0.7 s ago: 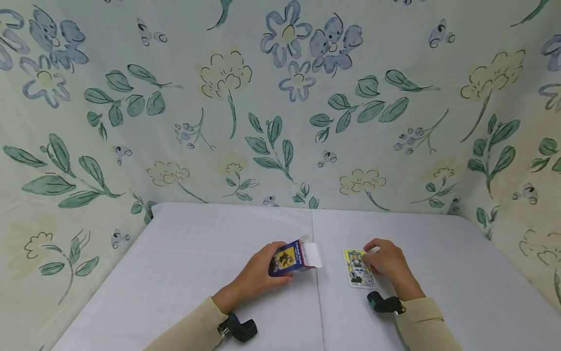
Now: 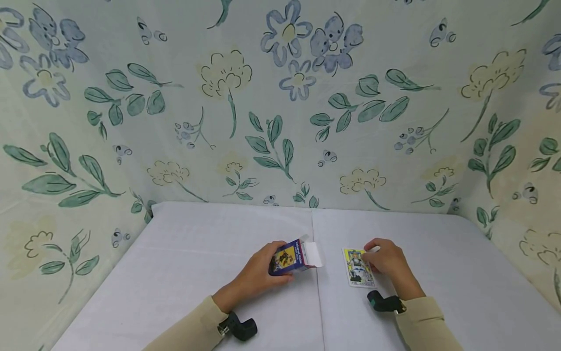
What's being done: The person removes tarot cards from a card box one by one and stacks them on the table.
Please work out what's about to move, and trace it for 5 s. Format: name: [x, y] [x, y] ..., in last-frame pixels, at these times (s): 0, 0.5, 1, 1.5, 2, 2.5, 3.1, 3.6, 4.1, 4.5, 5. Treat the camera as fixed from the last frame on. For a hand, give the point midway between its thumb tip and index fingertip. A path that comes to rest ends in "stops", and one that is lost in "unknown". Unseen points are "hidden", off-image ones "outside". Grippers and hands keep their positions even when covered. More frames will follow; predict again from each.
right hand: [373, 256] [374, 255] [373, 255] [362, 245] [349, 241] [335, 243] [319, 246] [313, 250] [312, 253] stops

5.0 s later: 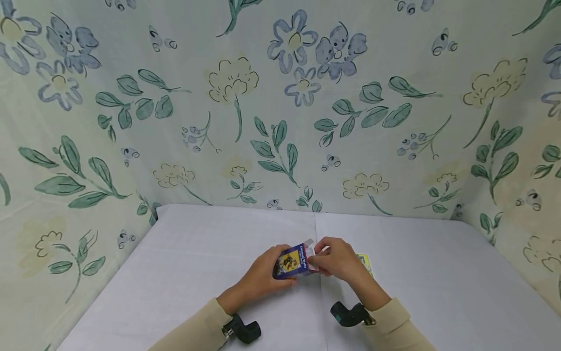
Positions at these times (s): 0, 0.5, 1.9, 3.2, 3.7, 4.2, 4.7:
white tarot card with red heart: [310, 253] [313, 256] [326, 253] [345, 241] [353, 242] [364, 243] [372, 250]
right hand: [317, 258] [320, 257] [347, 250] [368, 241] [376, 241] [382, 233] [386, 234]

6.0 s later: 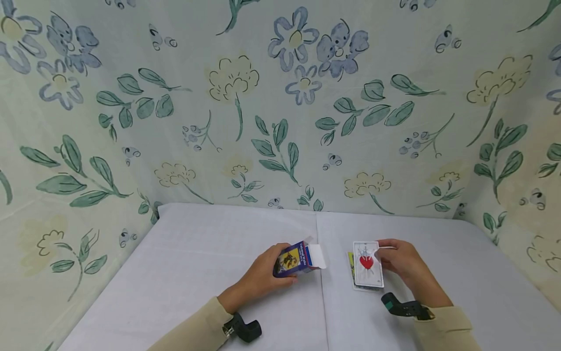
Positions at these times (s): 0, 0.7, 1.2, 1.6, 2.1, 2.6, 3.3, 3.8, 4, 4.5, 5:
white tarot card with red heart: [367, 263] [364, 266] [364, 268] [364, 268] [364, 269] [363, 271] stops
right hand: [382, 249] [377, 253] [377, 256] [377, 258] [378, 261] [378, 263] [378, 264] [378, 264] [378, 263] [375, 257] [365, 251]

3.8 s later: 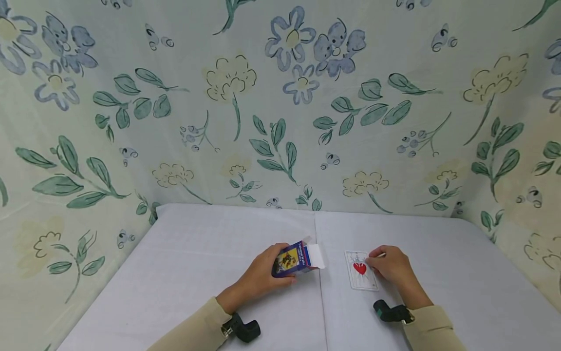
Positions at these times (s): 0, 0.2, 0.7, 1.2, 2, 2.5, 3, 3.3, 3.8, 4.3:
right hand: [376, 262] [376, 262] [373, 256] [363, 250] [344, 243] [329, 242] [319, 248] [317, 250] [313, 253] [314, 255]

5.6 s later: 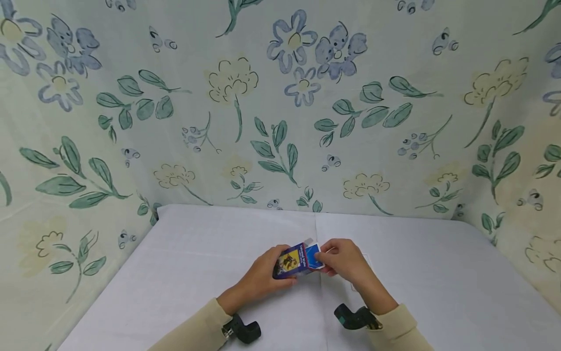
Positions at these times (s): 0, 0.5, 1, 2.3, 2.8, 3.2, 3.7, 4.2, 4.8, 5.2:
blue sky tarot card: [314, 256] [317, 256] [321, 254] [339, 244] [344, 241] [348, 246] [352, 243] [363, 250] [368, 249] [369, 249]
right hand: [322, 255] [330, 252] [339, 248] [362, 238] [368, 237] [371, 238] [374, 238] [377, 236] [381, 234] [383, 238]

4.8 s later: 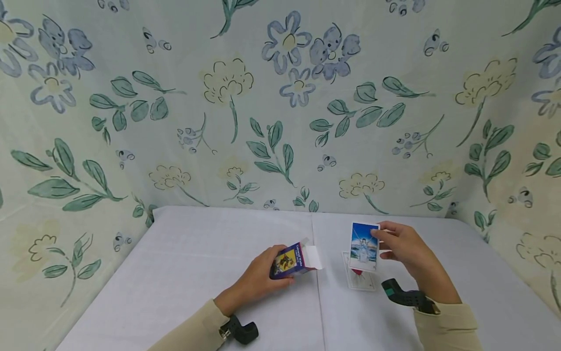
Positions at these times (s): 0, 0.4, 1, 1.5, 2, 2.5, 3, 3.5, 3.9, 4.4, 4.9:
blue sky tarot card: [364, 248] [365, 248] [365, 249] [365, 250] [364, 256] [361, 263] [360, 267] stops
right hand: [376, 232] [378, 236] [378, 241] [378, 244] [377, 249] [374, 256] [374, 259] [373, 263] stops

